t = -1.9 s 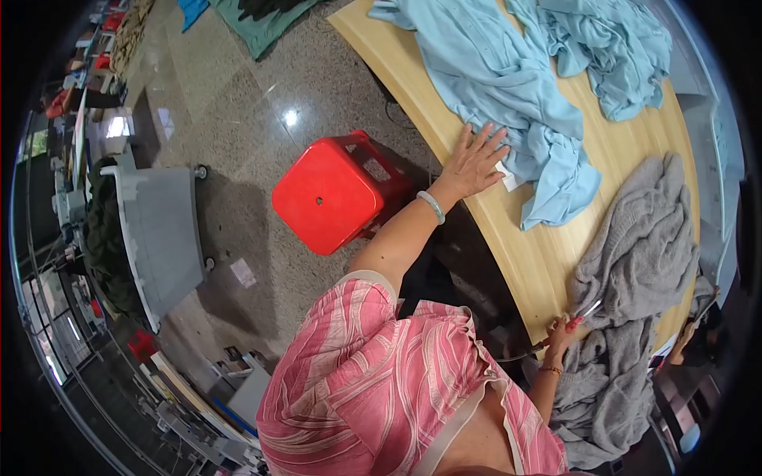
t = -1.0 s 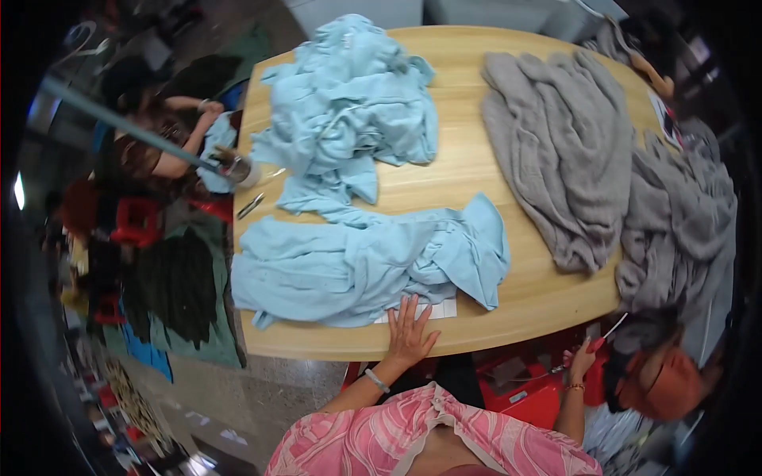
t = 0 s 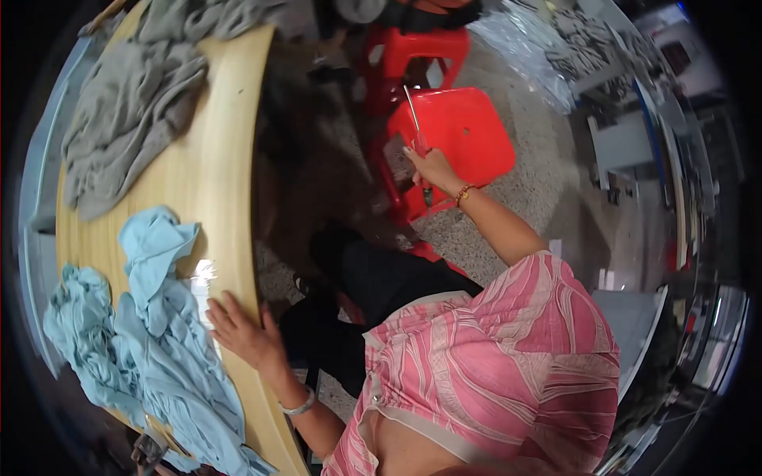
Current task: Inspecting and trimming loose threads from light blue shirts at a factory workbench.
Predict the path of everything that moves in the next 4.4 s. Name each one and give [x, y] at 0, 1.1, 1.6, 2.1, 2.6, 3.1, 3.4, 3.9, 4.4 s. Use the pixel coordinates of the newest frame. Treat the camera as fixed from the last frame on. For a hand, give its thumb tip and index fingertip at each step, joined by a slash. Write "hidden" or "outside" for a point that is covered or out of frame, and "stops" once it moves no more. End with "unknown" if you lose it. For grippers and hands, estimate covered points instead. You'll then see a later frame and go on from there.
red-handled corded tool with metal tip: [420, 143] [475, 142] [478, 143] [445, 146] [411, 170] [348, 248] stops
light blue button-up shirt: [181, 375] [181, 375] [181, 375] [181, 375] [181, 375] [181, 375] [196, 396] [206, 387] [217, 387]
left hand: [260, 306]/[223, 291] [246, 299]/[214, 288] [255, 292]/[218, 285] [255, 286]/[222, 283] [257, 288]/[227, 286] [219, 411]/[195, 426] [219, 409]/[191, 425] [214, 424]/[195, 422] [248, 434]/[235, 429]
right hand: [406, 149]/[417, 165] [469, 147]/[477, 143] [476, 157]/[483, 133] [440, 159]/[435, 131] [407, 175]/[398, 152] [208, 256]/[193, 250] [144, 350]/[120, 341] [186, 319]/[171, 319] [204, 303]/[173, 301]

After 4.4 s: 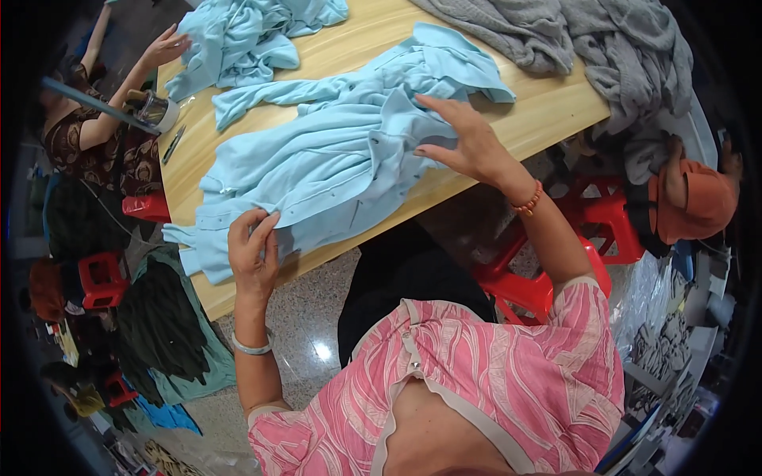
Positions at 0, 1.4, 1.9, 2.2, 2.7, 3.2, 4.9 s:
light blue button-up shirt: [319, 176] [73, 382] [189, 56] outside [336, 164] [337, 184] [325, 209]
right hand: [430, 142]/[423, 108] [241, 299]/[194, 202] [274, 268]/[259, 277] unknown

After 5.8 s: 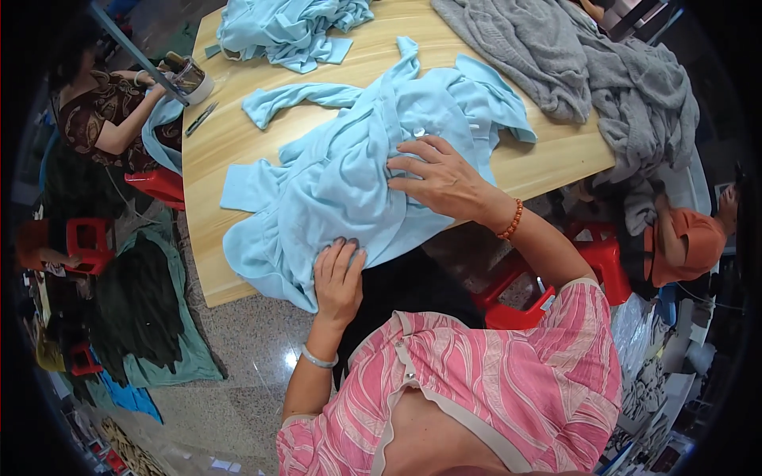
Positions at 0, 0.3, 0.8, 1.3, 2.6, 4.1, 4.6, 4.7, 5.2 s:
light blue button-up shirt: [351, 190] [343, 206] [377, 249] [372, 189] [375, 185] [377, 195] [379, 184] [380, 182] [410, 153]
left hand: [353, 266]/[360, 250] [316, 292]/[320, 280] [213, 312]/[218, 304] [228, 264]/[232, 262] [262, 243]/[258, 234] [270, 271]/[274, 248] [280, 268]/[279, 252] [266, 255]/[262, 250] [323, 221]/[320, 215]
right hand: [415, 186]/[398, 180] [426, 205]/[412, 197] [559, 282]/[553, 259] [480, 130]/[462, 123] [399, 80]/[395, 76] [414, 110]/[408, 100] [428, 115]/[425, 105] [435, 109]/[434, 101] [515, 67]/[512, 58]

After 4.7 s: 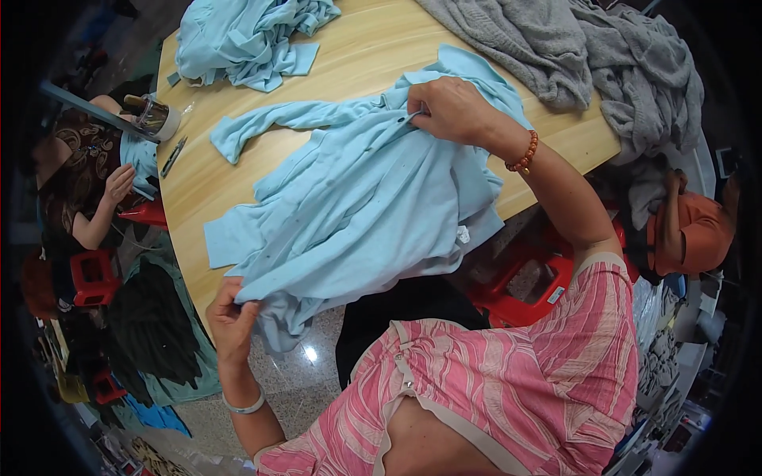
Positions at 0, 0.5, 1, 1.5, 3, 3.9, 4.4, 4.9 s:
light blue button-up shirt: [363, 214] [393, 180] [398, 193] [391, 195] [384, 207] [414, 161] [391, 180] [393, 187]
left hand: [258, 303]/[253, 298] [309, 265]/[304, 260] [320, 279]/[317, 270] [333, 280]/[332, 274] [348, 293]/[344, 285] [323, 258]/[325, 256] [338, 269]/[337, 257] [332, 266]/[334, 263]
right hand: [418, 118]/[417, 108] [507, 57]/[503, 48] [570, 359]/[532, 339] outside [367, 286]/[366, 282] [347, 276]/[344, 267] [350, 272]/[346, 263] [353, 272]/[346, 267]

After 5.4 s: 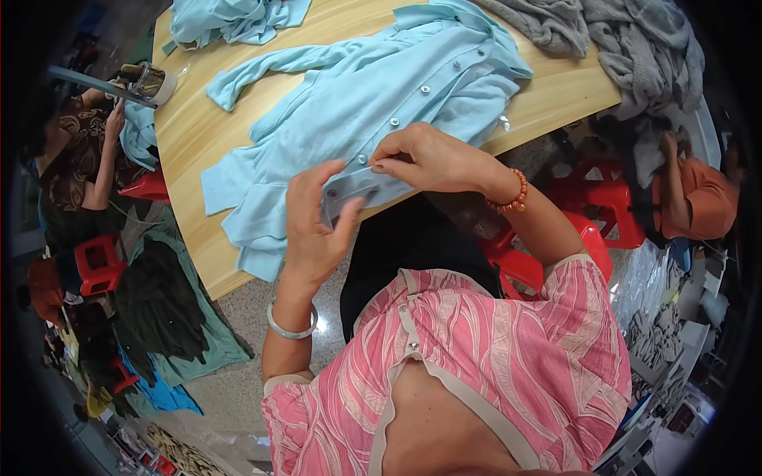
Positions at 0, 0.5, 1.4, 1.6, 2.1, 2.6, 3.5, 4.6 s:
light blue button-up shirt: [387, 119] [388, 109] [371, 123] [357, 130] [364, 123] [406, 105] [400, 107] [401, 111]
left hand: [352, 198]/[340, 175] [364, 190]/[357, 180] [380, 187]/[374, 181] [380, 184]/[374, 176] [378, 158]/[377, 150] [354, 161]/[352, 159] [344, 174]/[344, 170] [397, 173]/[389, 154]
right hand: [380, 167]/[377, 161] [375, 183]/[376, 170] [391, 180]/[398, 174] [391, 180]/[393, 174] [396, 183]/[394, 176] [379, 190]/[374, 183] [363, 180]/[370, 173] [411, 146]/[410, 153]

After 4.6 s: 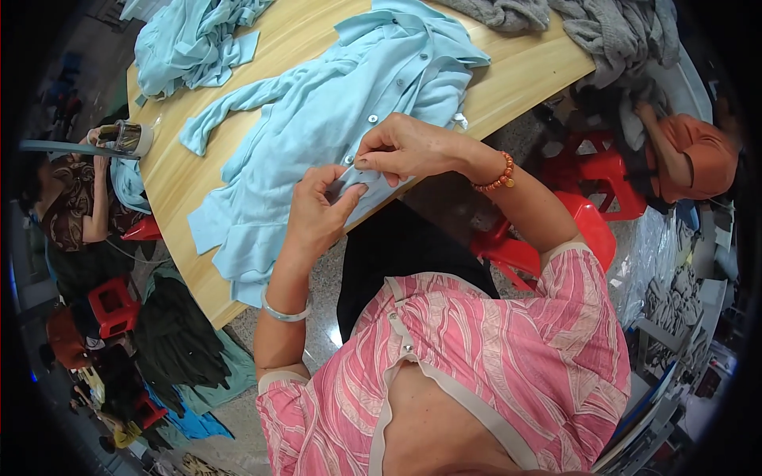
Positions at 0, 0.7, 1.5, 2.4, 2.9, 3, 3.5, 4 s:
light blue button-up shirt: [351, 131] [353, 120] [365, 114] [361, 110] [380, 97] [380, 94] [369, 103] [356, 134]
left hand: [359, 191]/[350, 174] [345, 171]/[346, 164] [337, 164]/[341, 166] [336, 171]/[336, 169] [331, 166]/[333, 167] [331, 167]/[333, 167] [326, 171]/[324, 169] [310, 202]/[310, 198]
right hand: [363, 166]/[366, 171] [372, 189]/[367, 181] [357, 179]/[358, 170] [347, 180]/[349, 175] [345, 178]/[346, 174] [345, 179]/[347, 173] [360, 184]/[369, 182] [387, 182]/[387, 186]

